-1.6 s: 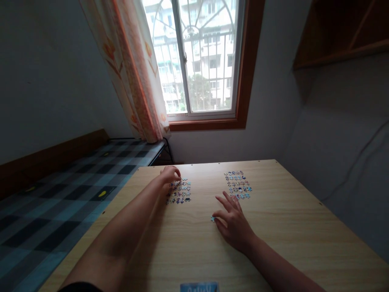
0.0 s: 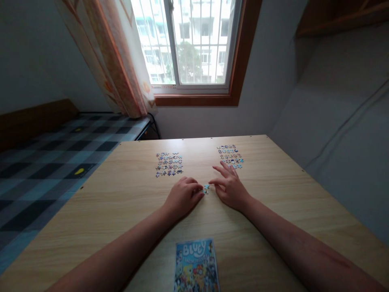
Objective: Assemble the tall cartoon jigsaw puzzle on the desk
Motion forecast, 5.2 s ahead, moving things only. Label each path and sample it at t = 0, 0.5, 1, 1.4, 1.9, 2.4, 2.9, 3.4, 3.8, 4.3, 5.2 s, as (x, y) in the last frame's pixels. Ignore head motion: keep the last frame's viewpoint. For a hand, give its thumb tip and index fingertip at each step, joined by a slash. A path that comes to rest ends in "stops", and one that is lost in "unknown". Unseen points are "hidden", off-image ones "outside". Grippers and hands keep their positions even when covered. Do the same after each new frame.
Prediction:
right hand: (217, 185)/(208, 184) (216, 188)/(205, 187) (215, 188)/(205, 188) (213, 188)/(205, 188) (218, 186)/(208, 188) (215, 188)/(206, 190) (214, 187)/(206, 190) (214, 188)/(206, 191) (216, 186)/(208, 187) (218, 188)/(210, 190) (218, 192)/(206, 193)

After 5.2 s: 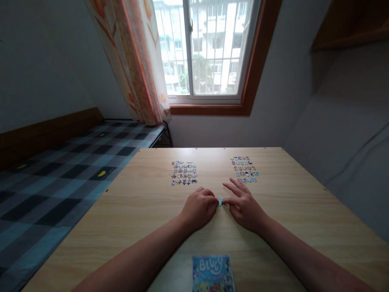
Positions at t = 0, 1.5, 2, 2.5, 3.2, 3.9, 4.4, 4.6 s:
left hand: (217, 203)/(219, 208) (207, 207)/(214, 211) (204, 208)/(211, 211) (200, 200)/(207, 205) (179, 159)/(180, 159) (181, 160)/(181, 160) (182, 163)/(181, 162) (183, 164)/(181, 161)

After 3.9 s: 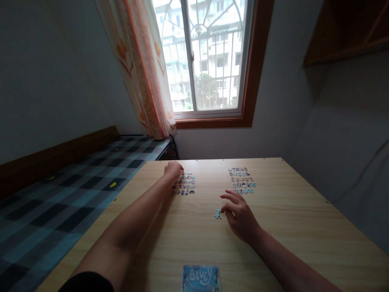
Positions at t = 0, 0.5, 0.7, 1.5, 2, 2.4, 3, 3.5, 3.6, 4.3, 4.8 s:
pale multicolored jigsaw piece: hidden (184, 173) (184, 173) (207, 198) (218, 218) (219, 218) (221, 218) (221, 217) (221, 216) (222, 218) (224, 218)
left hand: (183, 171)/(183, 171) (184, 174)/(183, 173) (184, 175)/(183, 172) (206, 196)/(209, 198) (217, 218)/(217, 217) (218, 211)/(218, 212) (220, 221)/(222, 217) (220, 220)/(221, 220) (221, 218)/(221, 220) (220, 220)/(222, 220) (224, 222)/(225, 221)
right hand: (228, 209)/(222, 215) (228, 209)/(221, 214) (228, 209)/(221, 213) (230, 207)/(222, 213) (230, 207)/(223, 210) (229, 208)/(222, 212) (228, 211)/(220, 213) (231, 207)/(219, 204) (232, 205)/(221, 202) (233, 205)/(226, 209) (236, 204)/(229, 208)

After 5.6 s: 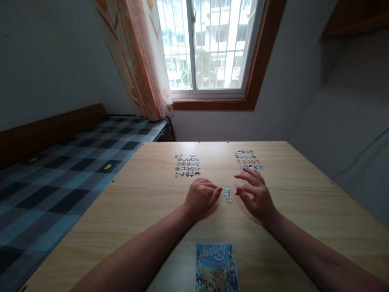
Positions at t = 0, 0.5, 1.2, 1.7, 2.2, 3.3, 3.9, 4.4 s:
blue patterned jigsaw piece: hidden hidden hidden hidden hidden (187, 162) (187, 160) (202, 167)
left hand: (221, 188)/(218, 202) (214, 191)/(208, 199) (210, 196)/(207, 202) (191, 164)/(190, 165) (187, 162)/(186, 161) (186, 164)/(186, 163) (189, 163)/(186, 162) (203, 168)/(203, 166)

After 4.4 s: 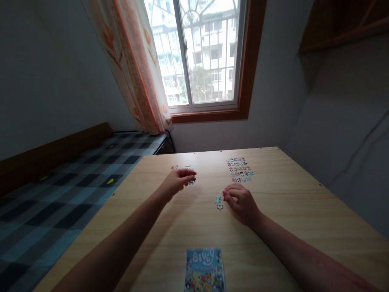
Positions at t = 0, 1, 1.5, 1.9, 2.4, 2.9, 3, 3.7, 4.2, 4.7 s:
blue patterned jigsaw piece: (194, 177) (213, 200) (214, 200) (213, 201) (213, 202) (215, 201) (216, 202) (221, 211) stops
left hand: (194, 177)/(196, 175) (214, 200)/(213, 198) (214, 202)/(214, 197) (213, 201)/(213, 199) (216, 204)/(215, 200) (213, 203)/(215, 201) (214, 205)/(215, 202) (219, 211)/(221, 211) stops
right hand: (224, 192)/(224, 203) (217, 202)/(217, 202) (217, 201)/(217, 202) (213, 211)/(214, 213) (214, 208)/(211, 204) (217, 204)/(220, 202) (216, 205)/(219, 203) (223, 198)/(221, 197) (222, 201)/(221, 200) (222, 202)/(221, 199)

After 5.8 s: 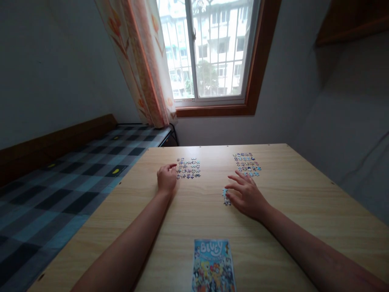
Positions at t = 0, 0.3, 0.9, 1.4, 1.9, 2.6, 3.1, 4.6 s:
colorful cartoon jigsaw piece: hidden hidden hidden (185, 167) (186, 167) (194, 159) (221, 195) (225, 195)
left hand: (174, 167)/(176, 165) (175, 163)/(175, 163) (184, 164)/(182, 164) (185, 165)/(183, 165) (185, 165)/(185, 163) (193, 158)/(195, 158) (222, 194)/(223, 189) (223, 200)/(227, 198)
right hand: (228, 194)/(225, 191) (228, 192)/(226, 192) (229, 191)/(227, 193) (228, 191)/(226, 193) (228, 193)/(225, 194) (236, 185)/(229, 185) (236, 184)/(230, 185) (235, 201)/(233, 203)

